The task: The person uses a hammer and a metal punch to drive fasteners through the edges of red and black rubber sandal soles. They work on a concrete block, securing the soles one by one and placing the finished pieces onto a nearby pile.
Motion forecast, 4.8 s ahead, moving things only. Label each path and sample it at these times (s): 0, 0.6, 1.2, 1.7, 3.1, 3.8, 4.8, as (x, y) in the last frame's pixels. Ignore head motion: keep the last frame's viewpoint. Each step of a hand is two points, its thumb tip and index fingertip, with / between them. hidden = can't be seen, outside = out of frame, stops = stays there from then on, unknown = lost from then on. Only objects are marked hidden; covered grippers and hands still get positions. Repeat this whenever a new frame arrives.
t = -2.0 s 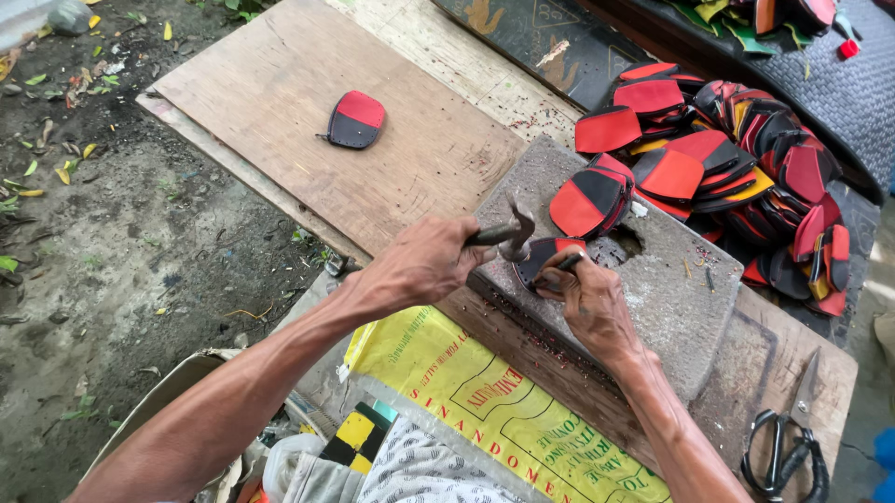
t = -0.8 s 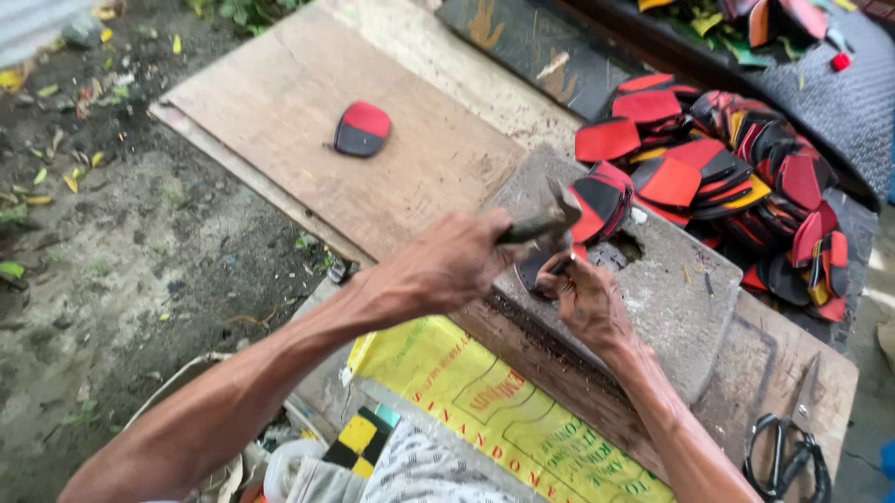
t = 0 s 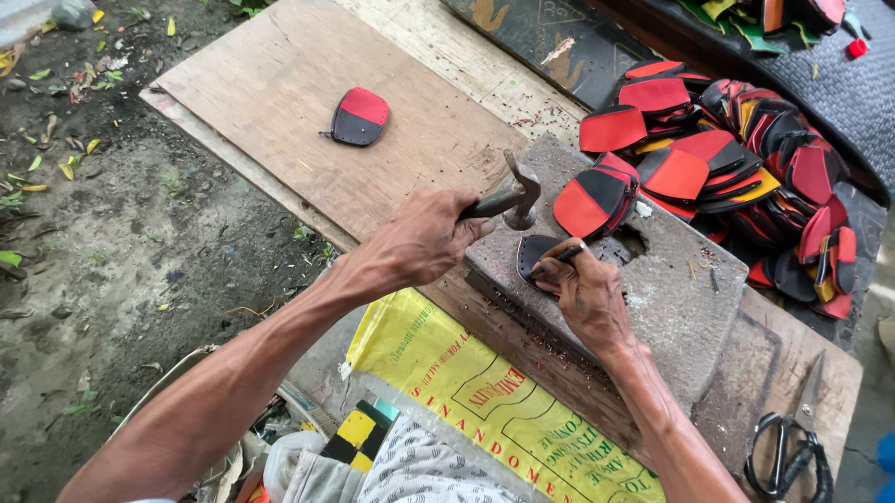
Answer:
claw hammer with dark handle: (496, 203) (632, 50) (523, 214) (530, 212) (489, 237) (510, 200) (527, 223)
left hand: (490, 225)/(471, 226) (608, 137)/(592, 140) (521, 238)/(507, 228) (527, 238)/(510, 226) (472, 256)/(470, 244) (500, 220)/(483, 221) (509, 245)/(494, 249)
right hand: (552, 261)/(548, 263) (538, 261)/(542, 265) (553, 260)/(555, 263) (557, 263)/(552, 265) (553, 249)/(550, 249) (547, 253)/(547, 256) (531, 259)/(539, 253)

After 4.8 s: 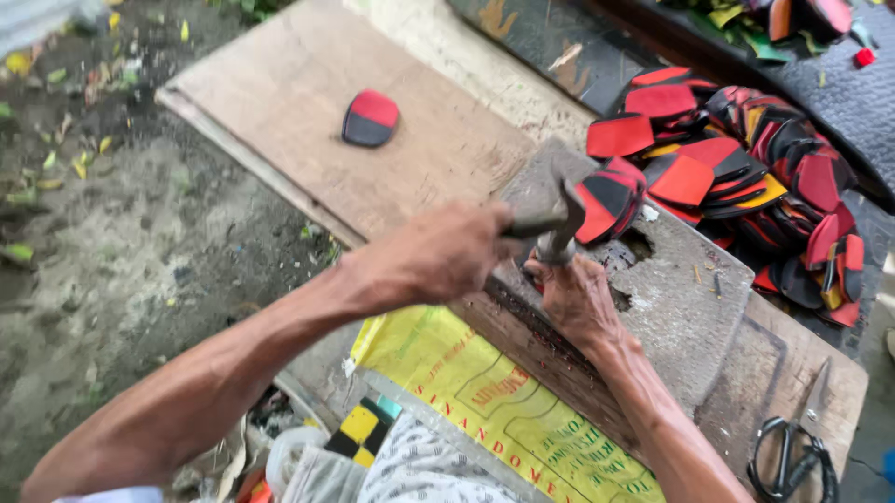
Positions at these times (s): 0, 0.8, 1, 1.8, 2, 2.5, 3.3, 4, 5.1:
claw hammer with dark handle: (531, 224) (508, 205) (530, 198) (543, 207) (498, 114) (513, 234) (499, 219) (513, 220) (598, 94)
left hand: (514, 245)/(499, 249) (499, 225)/(477, 225) (524, 222)/(498, 215) (539, 224)/(523, 211) (529, 183)/(532, 179) (504, 255)/(486, 247) (489, 238)/(470, 238) (504, 239)/(479, 239) (580, 166)/(570, 156)
right hand: (535, 261)/(543, 254) (550, 259)/(554, 262) (548, 260)/(551, 262) (538, 264)/(546, 262) (536, 264)/(547, 262) (561, 259)/(564, 261) (562, 264)/(559, 268) (559, 264)/(558, 269) (550, 266)/(554, 267)

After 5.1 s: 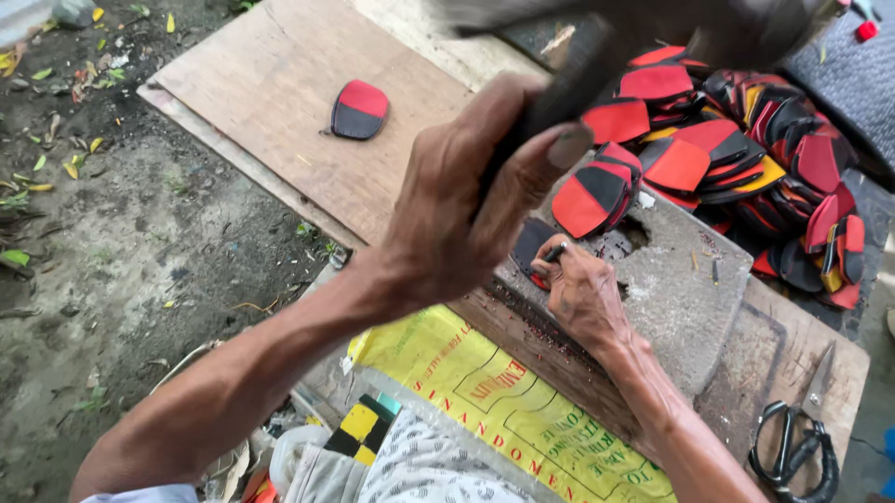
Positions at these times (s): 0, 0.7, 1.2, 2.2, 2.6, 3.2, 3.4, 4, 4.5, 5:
claw hammer with dark handle: (573, 87) (496, 238) (488, 204) (519, 207) (500, 229) (507, 191) (525, 193) (568, 108) (506, 226) (488, 237)
thin metal punch: (554, 253) (571, 234) (565, 249) (572, 239) (589, 254) (569, 255) (562, 257) (555, 257) (557, 251) (567, 254)
left hand: (557, 161)/(548, 152) (482, 259)/(468, 249) (483, 224)/(470, 229) (512, 226)/(492, 224) (488, 244)/(480, 239) (500, 212)/(477, 211) (518, 215)/(490, 215) (547, 179)/(533, 154) (499, 245)/(474, 245) (467, 250)/(464, 240)
right hand: (542, 262)/(546, 262) (552, 243)/(553, 250) (550, 255)/(546, 255) (552, 244)/(555, 251) (567, 255)/(564, 257) (552, 261)/(552, 259) (545, 261)/(548, 259) (543, 258)/(544, 257) (543, 250)/(546, 250) (548, 253)/(546, 258)

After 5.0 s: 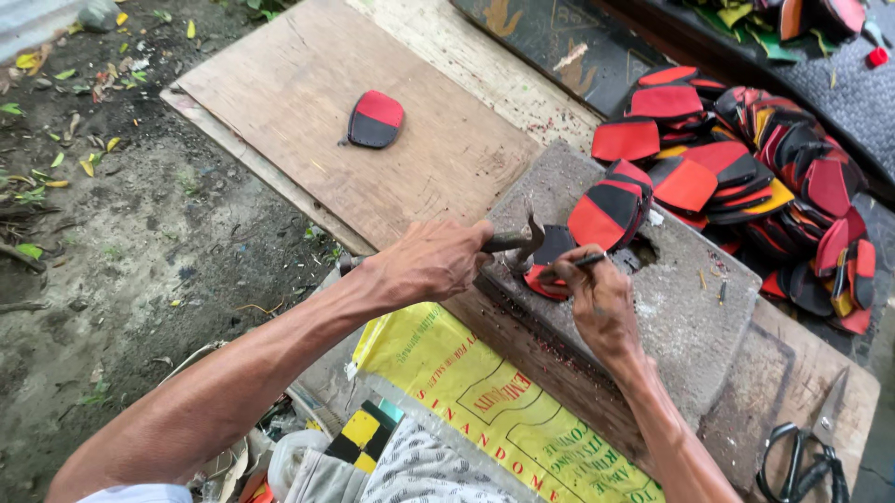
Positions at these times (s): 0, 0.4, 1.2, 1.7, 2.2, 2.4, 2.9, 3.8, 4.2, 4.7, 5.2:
claw hammer with dark handle: (503, 242) (499, 216) (637, 88) (545, 221) (549, 220) (605, 175) (536, 214) (519, 195) (573, 187) (654, 57) (560, 221)
thin metal punch: (582, 261) (577, 257) (564, 255) (579, 254) (575, 261) (571, 264) (574, 257) (578, 254) (574, 254) (567, 253) (580, 253)
left hand: (481, 253)/(479, 244) (483, 232)/(475, 230) (599, 172)/(579, 178) (535, 245)/(509, 241) (541, 243)/(513, 240) (599, 220)/(573, 217) (526, 236)/(501, 240) (511, 216)/(496, 219) (556, 214)/(534, 218) (627, 141)/(620, 140) (540, 241)/(520, 237)
right hand: (563, 260)/(560, 265) (557, 262)/(556, 264) (542, 262)/(555, 263) (557, 261)/(566, 259) (565, 267)/(558, 268) (567, 265)/(557, 268) (555, 264)/(559, 263) (560, 257)/(563, 261) (556, 258)/(556, 262) (555, 258)/(557, 259) (564, 255)/(573, 255)

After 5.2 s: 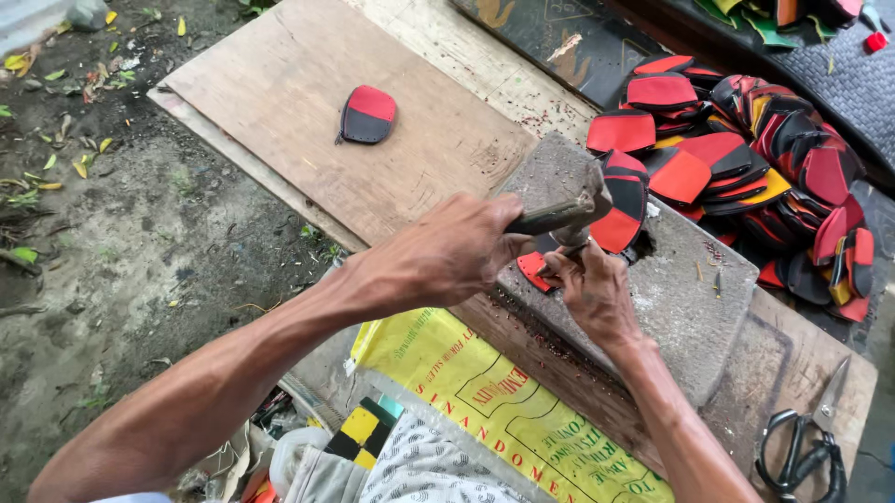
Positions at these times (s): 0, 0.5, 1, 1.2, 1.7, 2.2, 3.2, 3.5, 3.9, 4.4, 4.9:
claw hammer with dark handle: (545, 218) (541, 219) (542, 213) (542, 211) (547, 213) (563, 228) (502, 250) (492, 246) (495, 246) (541, 228) (569, 233)
thin metal punch: (569, 249) (573, 249) (574, 250) (574, 251) (572, 251) (560, 261) (580, 250) (581, 257) (581, 257) (573, 261) (569, 270)
left hand: (525, 238)/(506, 235) (526, 245)/(503, 237) (531, 238)/(509, 227) (528, 238)/(509, 227) (533, 240)/(513, 229) (548, 244)/(517, 241) (475, 270)/(471, 259) (475, 268)/(466, 258) (482, 269)/(467, 261) (519, 247)/(504, 246) (547, 237)/(521, 246)
right hand: (554, 251)/(562, 251) (555, 256)/(557, 256) (557, 253)/(555, 258) (557, 254)/(555, 259) (555, 256)/(555, 257) (559, 260)/(555, 260) (558, 257)/(562, 263) (567, 259)/(565, 267) (565, 261)/(562, 270) (563, 268)/(563, 268) (555, 273)/(559, 268)

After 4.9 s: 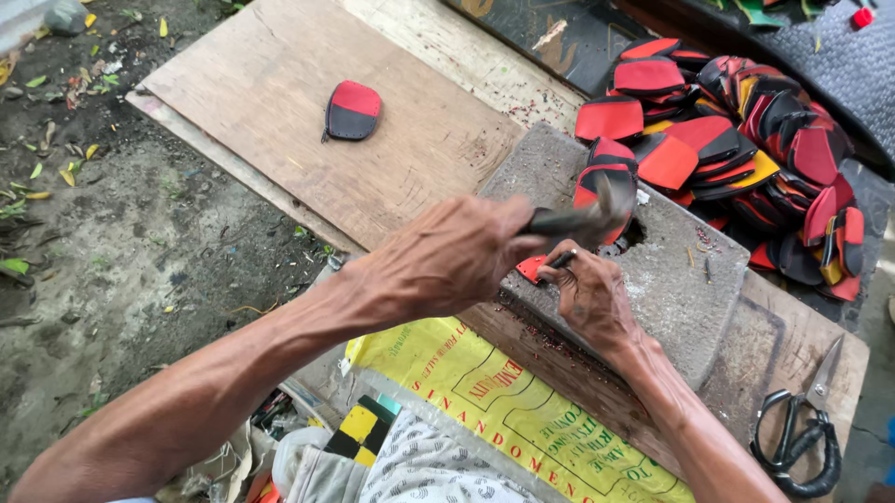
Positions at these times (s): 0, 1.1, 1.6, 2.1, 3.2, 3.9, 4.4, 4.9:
claw hammer with dark handle: (557, 224) (499, 240) (488, 235) (536, 192) (486, 223) (441, 267) stops
thin metal punch: (559, 261) (578, 246) (574, 251) (556, 254) (618, 244) hidden hidden (584, 284)
red and black sole piece: (534, 261) (547, 241) (546, 240) (540, 243) (559, 241) (572, 263) (563, 268) (364, 134)
left hand: (534, 229)/(508, 238) (487, 259)/(461, 258) (482, 251)/(461, 255) (520, 219)/(494, 226) (474, 248)/(464, 242) (544, 278)/(545, 261) (537, 270)/(536, 242) (354, 126)/(345, 100)
right hand: (546, 265)/(550, 259) (555, 253)/(563, 259) (553, 254)/(554, 257) (539, 260)/(549, 257) (608, 243)/(600, 247) (617, 294)/(607, 271) (601, 274)/(581, 265) (594, 268)/(582, 281)

